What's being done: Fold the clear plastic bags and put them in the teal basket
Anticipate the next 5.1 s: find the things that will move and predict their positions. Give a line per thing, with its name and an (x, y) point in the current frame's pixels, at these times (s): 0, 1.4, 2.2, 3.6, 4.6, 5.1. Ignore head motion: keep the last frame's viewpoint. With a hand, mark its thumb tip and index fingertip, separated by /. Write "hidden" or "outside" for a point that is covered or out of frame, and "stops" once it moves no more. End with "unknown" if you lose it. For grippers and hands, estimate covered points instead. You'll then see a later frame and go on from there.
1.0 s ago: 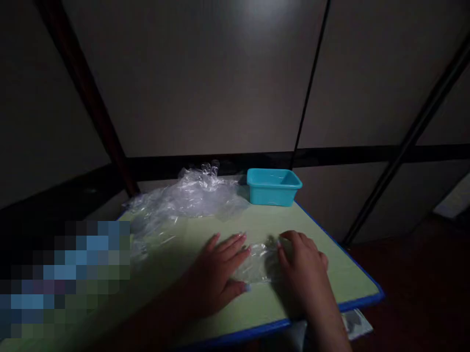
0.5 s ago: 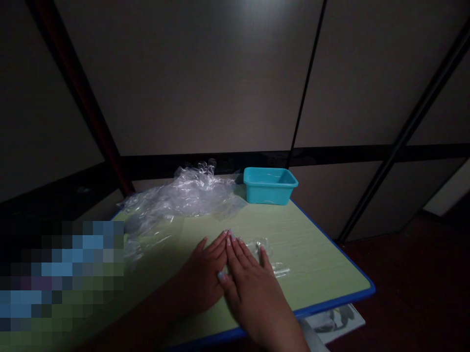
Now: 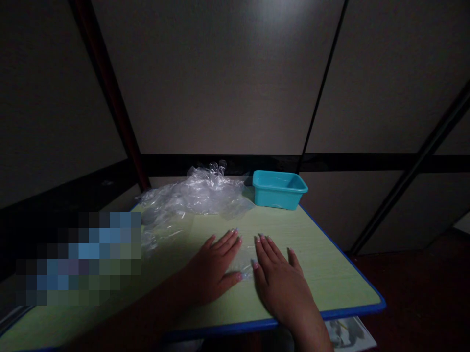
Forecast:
flattened clear plastic bag: (248, 260) (261, 264) (254, 263) stops
left hand: (239, 276)/(245, 243) (249, 270)/(259, 242) (240, 268)/(259, 241) (242, 275)/(261, 262) (246, 283)/(250, 276) (247, 285)/(263, 266)
right hand: (258, 262)/(257, 238) (296, 302)/(282, 280) (279, 317)/(270, 278) (282, 291)/(271, 277) (277, 257)/(272, 253) (282, 254)/(274, 249)

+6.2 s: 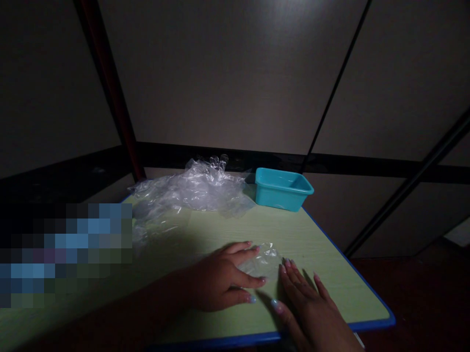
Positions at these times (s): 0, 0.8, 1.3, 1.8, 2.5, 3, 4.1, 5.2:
flattened clear plastic bag: (258, 265) (255, 266) (258, 267) (258, 265) (251, 266) (248, 267) (252, 269) (252, 272)
left hand: (252, 306)/(268, 285) (248, 301)/(264, 282) (248, 299)/(264, 287) (246, 302)/(262, 289) (237, 248)/(246, 238) (232, 241)/(238, 239) (235, 268)/(247, 244) (227, 233)/(224, 240)
right hand: (276, 306)/(275, 271) (264, 314)/(263, 270) (277, 302)/(284, 264) (271, 313)/(270, 266) (273, 317)/(272, 268) (269, 326)/(265, 273) (285, 322)/(280, 284) outside/(238, 289)

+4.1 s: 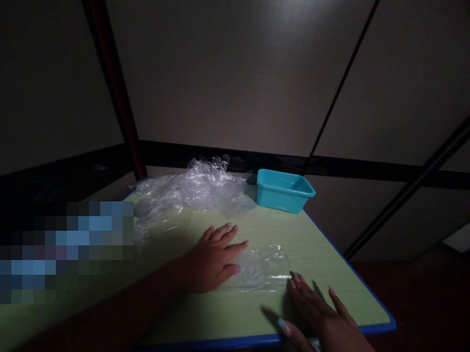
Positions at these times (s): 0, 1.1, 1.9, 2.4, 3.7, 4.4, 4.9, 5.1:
flattened clear plastic bag: (253, 271) (255, 273) (255, 277) (264, 279) stops
left hand: (236, 270)/(249, 245) (229, 234)/(226, 241) (236, 251)/(239, 246) (256, 315)/(277, 280) (252, 323)/(276, 286) (250, 317)/(269, 283) stops
right hand: (287, 325)/(282, 286) outside/(240, 290) (259, 301)/(251, 263) (288, 261)/(283, 245) (293, 259)/(288, 262) (299, 268)/(289, 266) (300, 277)/(288, 276) (300, 275)/(287, 276)

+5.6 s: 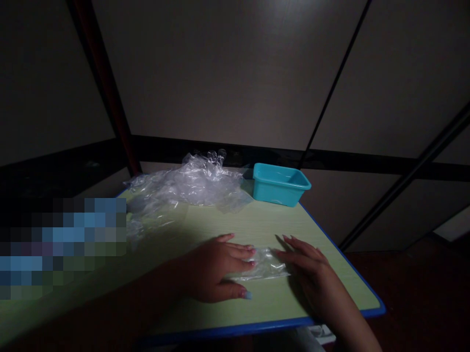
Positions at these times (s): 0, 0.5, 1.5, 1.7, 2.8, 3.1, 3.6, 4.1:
left hand: (246, 302)/(264, 267) (248, 303)/(264, 273) (247, 293)/(264, 257) (244, 288)/(258, 247) stops
right hand: (298, 264)/(276, 253) (258, 269)/(253, 242) (274, 267)/(281, 241) (271, 267)/(272, 241) (268, 279)/(267, 248) (277, 275)/(277, 246) (281, 271)/(283, 246) (261, 259)/(261, 237)

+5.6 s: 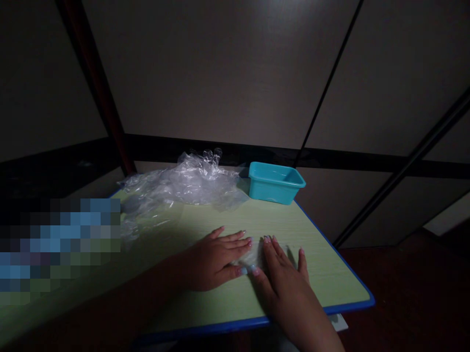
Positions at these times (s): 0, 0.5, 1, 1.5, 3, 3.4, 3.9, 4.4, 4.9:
right hand: (255, 267)/(263, 242) (268, 264)/(275, 242) (270, 260)/(277, 234) (256, 258)/(257, 239) (265, 262)/(263, 242) (277, 262)/(275, 243) (291, 269)/(292, 243) (242, 325)/(248, 265) (274, 296)/(282, 259)

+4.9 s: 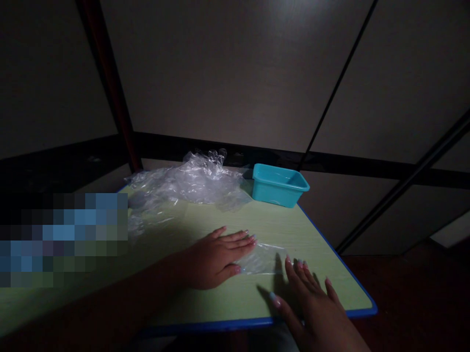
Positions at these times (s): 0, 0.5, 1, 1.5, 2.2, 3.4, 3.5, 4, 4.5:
flattened clear plastic bag: (257, 259) (244, 258) (235, 257) (233, 257) (232, 257) (213, 254) (207, 254) (212, 255) (213, 263)
left hand: (241, 270)/(261, 245) (220, 208)/(228, 206) (211, 245)/(200, 236) (213, 241)/(206, 238) (208, 248)/(200, 243) (213, 218)/(215, 219) (214, 218)/(215, 218) (219, 224)/(218, 226) (226, 220)/(227, 234)
right hand: (276, 297)/(284, 262) (235, 303)/(242, 253) (229, 262)/(242, 233) (225, 263)/(238, 234) (223, 264)/(237, 233) (185, 293)/(215, 242) (180, 298)/(209, 243) (180, 310)/(205, 243) (216, 264)/(236, 225)

